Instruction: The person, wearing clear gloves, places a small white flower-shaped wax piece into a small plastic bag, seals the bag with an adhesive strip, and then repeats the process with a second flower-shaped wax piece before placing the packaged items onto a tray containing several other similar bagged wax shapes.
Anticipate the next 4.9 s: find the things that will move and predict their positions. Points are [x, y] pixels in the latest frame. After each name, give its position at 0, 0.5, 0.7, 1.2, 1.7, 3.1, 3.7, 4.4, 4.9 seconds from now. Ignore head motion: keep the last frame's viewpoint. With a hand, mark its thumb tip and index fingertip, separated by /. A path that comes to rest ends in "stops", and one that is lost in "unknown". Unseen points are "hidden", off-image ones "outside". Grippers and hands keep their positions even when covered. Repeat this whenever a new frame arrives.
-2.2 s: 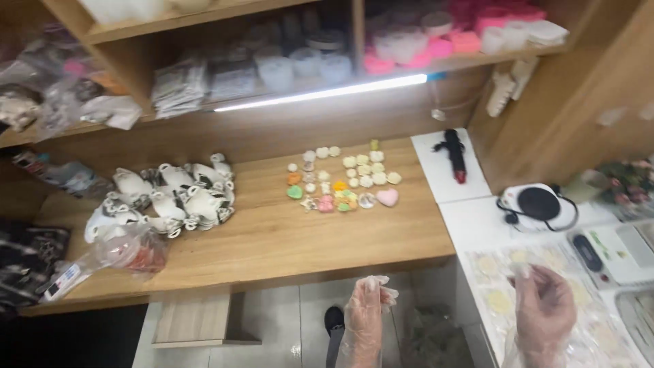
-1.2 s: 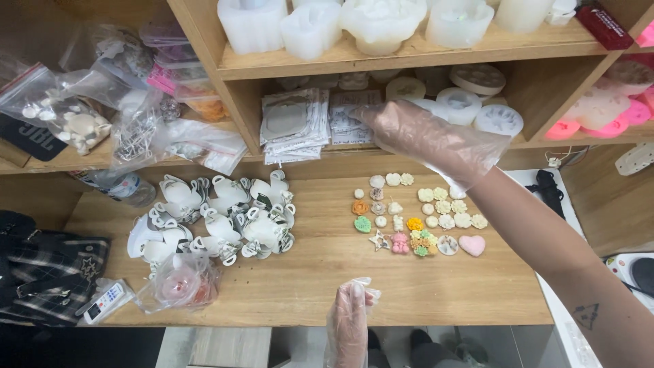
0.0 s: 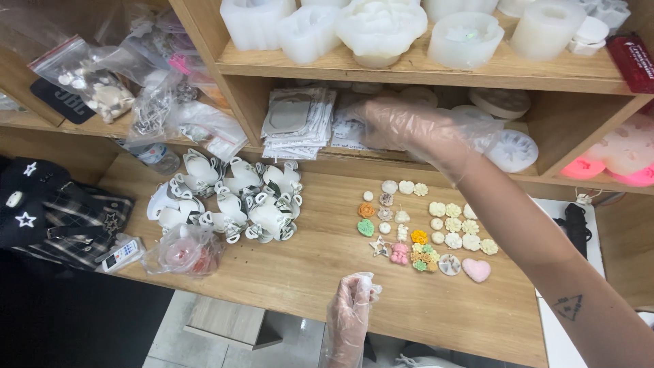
small printed plastic bag: [349, 127] [349, 127] [360, 118] [365, 115] [399, 213] [439, 258] [444, 242] [427, 272] [412, 307]
left hand: [365, 282]/[368, 277] [362, 286]/[365, 279] [362, 286]/[364, 280] [362, 289]/[362, 283] [376, 261]/[361, 218] [441, 268]/[428, 237] [434, 244]/[429, 241] [423, 256]/[425, 247] [406, 282]/[410, 275]
right hand: [365, 136]/[366, 124] [363, 132]/[352, 117] [369, 126]/[359, 110] [391, 92]/[384, 86] [430, 209]/[438, 180] [470, 235]/[470, 224] [471, 229]/[476, 213] [433, 261]/[435, 241] [430, 271]/[432, 264]

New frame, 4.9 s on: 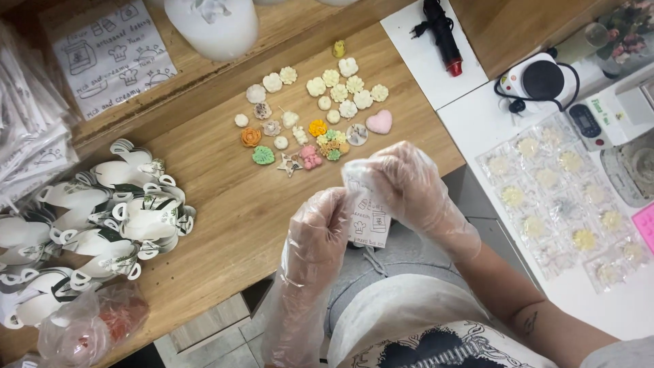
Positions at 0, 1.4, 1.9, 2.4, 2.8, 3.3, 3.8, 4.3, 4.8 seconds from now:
small printed plastic bag: [368, 205] [355, 181] [366, 181] [358, 150] [350, 172] [360, 160] [427, 154] [485, 158] [465, 161]
left hand: [349, 205]/[349, 193] [331, 166]/[330, 164] [338, 164]/[338, 160] [341, 152]/[275, 152] [334, 166]/[313, 151] [327, 158]/[328, 145] [402, 146]/[404, 137] [472, 139]/[474, 132] [446, 151]/[450, 132]
right hand: [366, 172]/[364, 163] [382, 150]/[372, 155] [386, 157]/[368, 153] [378, 159]/[376, 142] [375, 175]/[377, 157] [397, 189]/[402, 165] [432, 189]/[463, 157] [473, 195]/[490, 175] [467, 196]/[486, 177]

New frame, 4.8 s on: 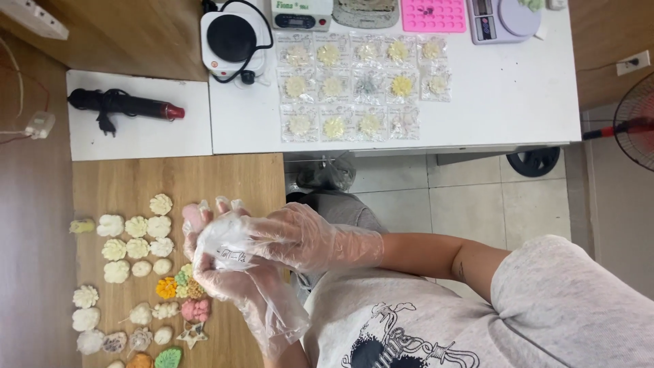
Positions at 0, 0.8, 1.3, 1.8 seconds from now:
small printed plastic bag: [227, 241] [178, 292] [172, 339] [190, 329]
left hand: [204, 252]/[187, 232] [159, 321]/[139, 310] [146, 363]/[124, 341] [157, 363]/[149, 337]
right hand: [266, 255]/[250, 247] [215, 295]/[180, 297] [200, 348]/outside [212, 317]/[175, 323]

